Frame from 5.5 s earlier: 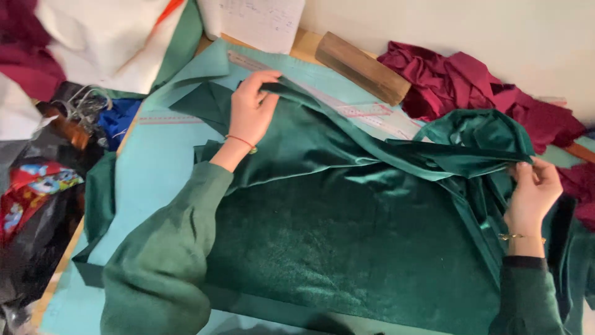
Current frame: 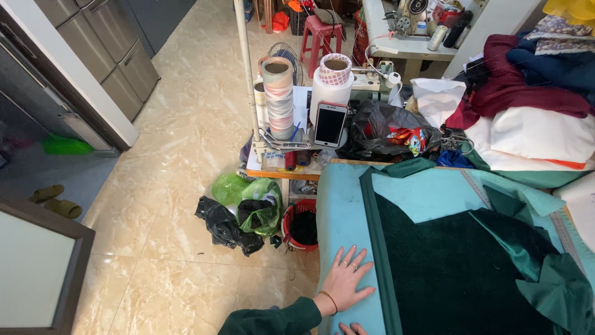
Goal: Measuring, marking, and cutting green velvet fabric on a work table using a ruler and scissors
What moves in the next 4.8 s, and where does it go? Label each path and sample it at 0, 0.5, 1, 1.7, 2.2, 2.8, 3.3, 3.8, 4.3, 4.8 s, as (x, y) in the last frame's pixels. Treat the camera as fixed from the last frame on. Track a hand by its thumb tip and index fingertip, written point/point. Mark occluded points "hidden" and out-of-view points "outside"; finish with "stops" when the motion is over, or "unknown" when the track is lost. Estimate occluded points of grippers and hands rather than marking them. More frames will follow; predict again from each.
left hand: (375, 288)/(373, 265) (374, 286)/(373, 263) (374, 283)/(372, 260) (374, 284)/(372, 261) (378, 285)/(376, 262) (370, 268)/(366, 252) (361, 211)/(357, 207) (361, 208)/(354, 209) stops

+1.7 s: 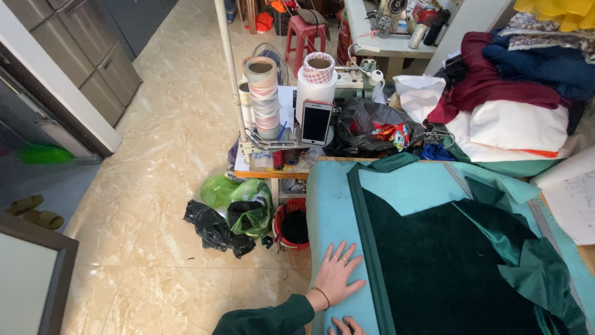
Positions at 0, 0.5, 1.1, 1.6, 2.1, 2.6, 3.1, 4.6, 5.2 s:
left hand: (366, 281)/(363, 258) (370, 282)/(367, 259) (362, 266)/(357, 250) (351, 209)/(347, 206) (351, 206)/(345, 208) (352, 208)/(344, 209) (352, 205)/(345, 206) stops
right hand: (331, 326)/(333, 316) (335, 328)/(338, 319) outside (410, 253)/(410, 246) (462, 207)/(463, 195) (440, 182)/(460, 160) (401, 55)/(405, 67) (461, 206)/(462, 191) (473, 201)/(468, 199)

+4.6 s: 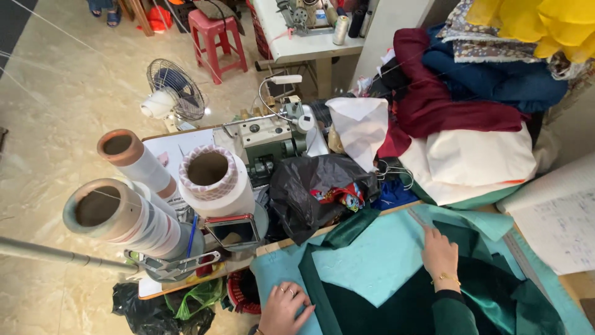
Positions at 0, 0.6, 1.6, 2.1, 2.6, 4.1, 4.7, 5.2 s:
long straight metal ruler: (418, 221) (418, 224) (421, 207) (466, 303) outside outside outside outside
left hand: (315, 304)/(306, 306) (313, 304)/(306, 303) (313, 305)/(304, 306) (315, 302)/(304, 305) (318, 308)/(320, 293) (309, 294)/(317, 280) stops
right hand: (430, 246)/(426, 226) (441, 236)/(435, 235) (392, 188)/(394, 168) unknown

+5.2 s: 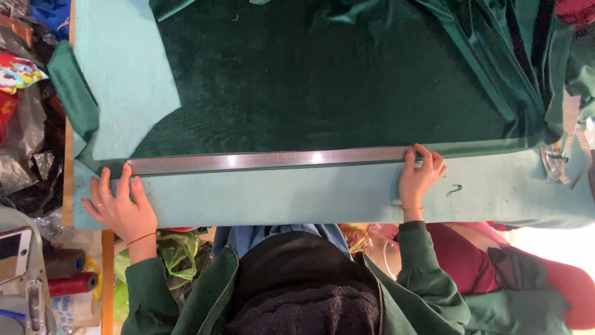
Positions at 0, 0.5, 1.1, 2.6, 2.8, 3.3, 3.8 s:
long straight metal ruler: (271, 160) (284, 139) (280, 111) stops
left hand: (134, 179)/(130, 169) (133, 157)/(127, 149) (194, 178)/(185, 154) (240, 188)/(226, 158) (271, 190)/(261, 158) stops
right hand: (413, 153)/(414, 147) (434, 129)/(438, 124) (307, 178)/(305, 154) (333, 177)/(342, 148) (360, 176)/(374, 149) (400, 166)/(418, 145) (428, 170)/(448, 153)

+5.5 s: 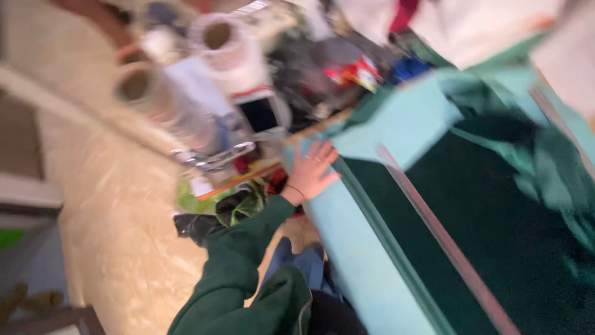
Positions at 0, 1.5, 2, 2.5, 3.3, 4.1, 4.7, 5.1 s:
long straight metal ruler: (448, 244) (448, 244) (448, 244) (448, 244) (421, 175) (452, 315) (403, 253) (400, 252)
left hand: (339, 176)/(338, 151) (378, 254)/(389, 242) (359, 246)/(360, 208) (359, 244)/(361, 208) (362, 233)/(375, 209) (325, 163)/(330, 149) (330, 155)/(331, 146) (328, 152)/(330, 149)

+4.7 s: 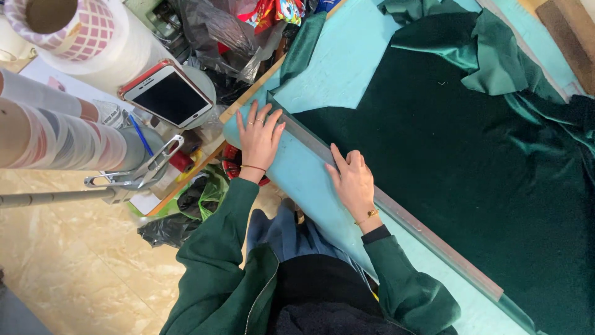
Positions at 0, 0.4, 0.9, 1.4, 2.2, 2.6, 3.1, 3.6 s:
right hand: (327, 166)/(332, 146) (326, 164)/(332, 146) (326, 166)/(334, 147) (378, 206)/(392, 197) (377, 210)/(392, 203) (379, 209)/(392, 202) (376, 209)/(387, 202) (374, 206)/(386, 199)

